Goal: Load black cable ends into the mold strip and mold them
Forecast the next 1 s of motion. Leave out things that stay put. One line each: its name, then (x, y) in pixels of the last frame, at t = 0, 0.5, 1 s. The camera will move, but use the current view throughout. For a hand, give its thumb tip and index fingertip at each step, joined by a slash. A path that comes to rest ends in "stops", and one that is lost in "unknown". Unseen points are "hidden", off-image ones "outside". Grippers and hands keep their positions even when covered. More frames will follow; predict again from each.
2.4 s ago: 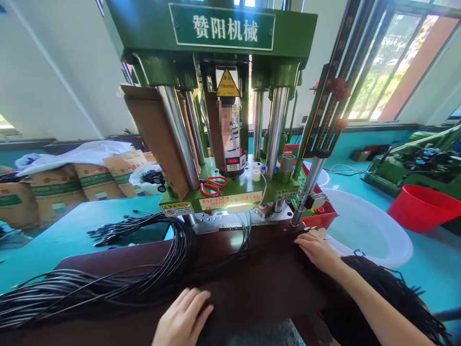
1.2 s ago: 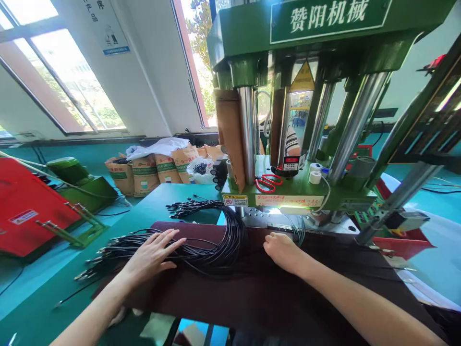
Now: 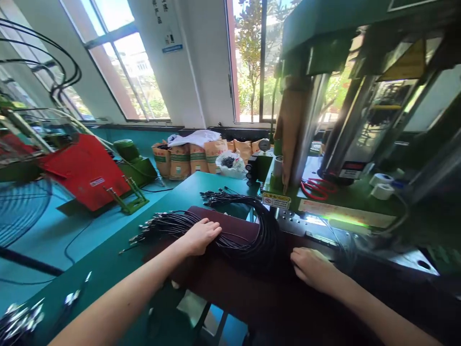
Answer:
right hand: (299, 264)/(297, 269) (280, 272)/(280, 271) (285, 285)/(294, 272)

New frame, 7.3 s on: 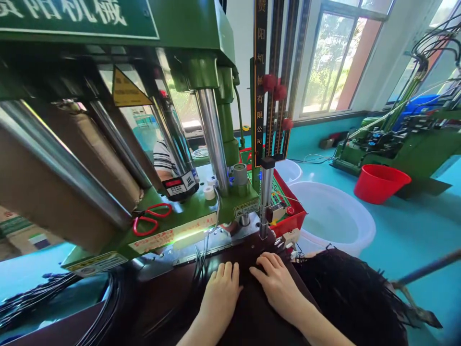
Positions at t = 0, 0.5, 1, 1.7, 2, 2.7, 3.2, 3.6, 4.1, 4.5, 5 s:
metal mold strip: (197, 256) (197, 256) (197, 256) (197, 256) (213, 256) (247, 266) (246, 268) (240, 273) (237, 276) (237, 279) (235, 285)
small bunch of black cables: hidden (232, 300) (234, 338) (222, 318) (205, 304) (239, 310) (220, 302) (231, 307) (216, 308) (223, 307) (221, 309)
left hand: (236, 284)/(239, 267) (232, 291)/(242, 281) outside (227, 311)/(239, 317) (210, 295)/(219, 300) (252, 306)/(249, 313) (232, 293)/(237, 301) (245, 300)/(240, 311) (225, 294)/(227, 307) (234, 299)/(232, 313) (235, 301)/(231, 317)
right hand: (260, 275)/(248, 270) (267, 290)/(254, 279) outside (216, 283)/(205, 275) (244, 260)/(234, 254) (257, 288)/(249, 280) (254, 291)/(251, 274) (254, 296)/(246, 279) (250, 301)/(244, 281) (251, 305)/(243, 285) (249, 311)/(241, 288)

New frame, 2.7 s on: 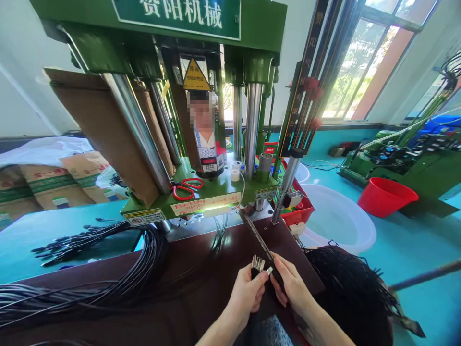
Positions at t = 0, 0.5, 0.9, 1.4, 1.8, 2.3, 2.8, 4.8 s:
metal mold strip: (261, 242) (260, 244) (255, 246) (252, 248) (253, 250) (249, 255) (253, 255) (246, 261)
small bunch of black cables: (257, 270) (241, 262) (250, 267) (238, 266) (244, 266) (242, 267) (238, 265) (239, 282)
left hand: (269, 266)/(263, 275) (252, 256)/(253, 265) (263, 263)/(256, 272) (247, 256)/(245, 267) (254, 260)/(250, 272) (255, 262)/(249, 275) (244, 254)/(242, 267) (225, 255)/(221, 269)
right hand: (273, 256)/(262, 252) (271, 258)/(264, 248) (270, 261)/(260, 251) (267, 264)/(258, 253) (268, 266)/(258, 255) (265, 272)/(256, 257) (267, 266)/(257, 256) (266, 273)/(254, 263)

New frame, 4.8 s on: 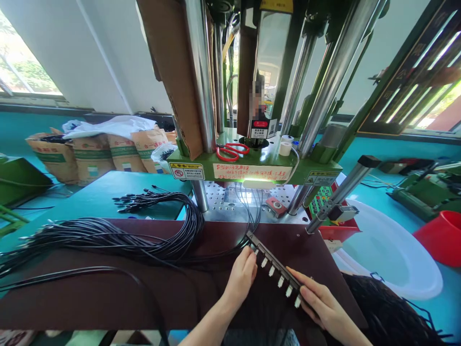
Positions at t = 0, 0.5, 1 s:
metal mold strip: (275, 263) (273, 264) (293, 260)
small bunch of black cables: (269, 284) (267, 284) (284, 275)
small bunch of black cables: (251, 224) (251, 224) (250, 240)
left hand: (258, 251)/(252, 264) (258, 254)/(252, 264) (254, 249)/(255, 244)
right hand: (300, 285)/(285, 269) (297, 286)/(282, 269) (309, 286)/(302, 275)

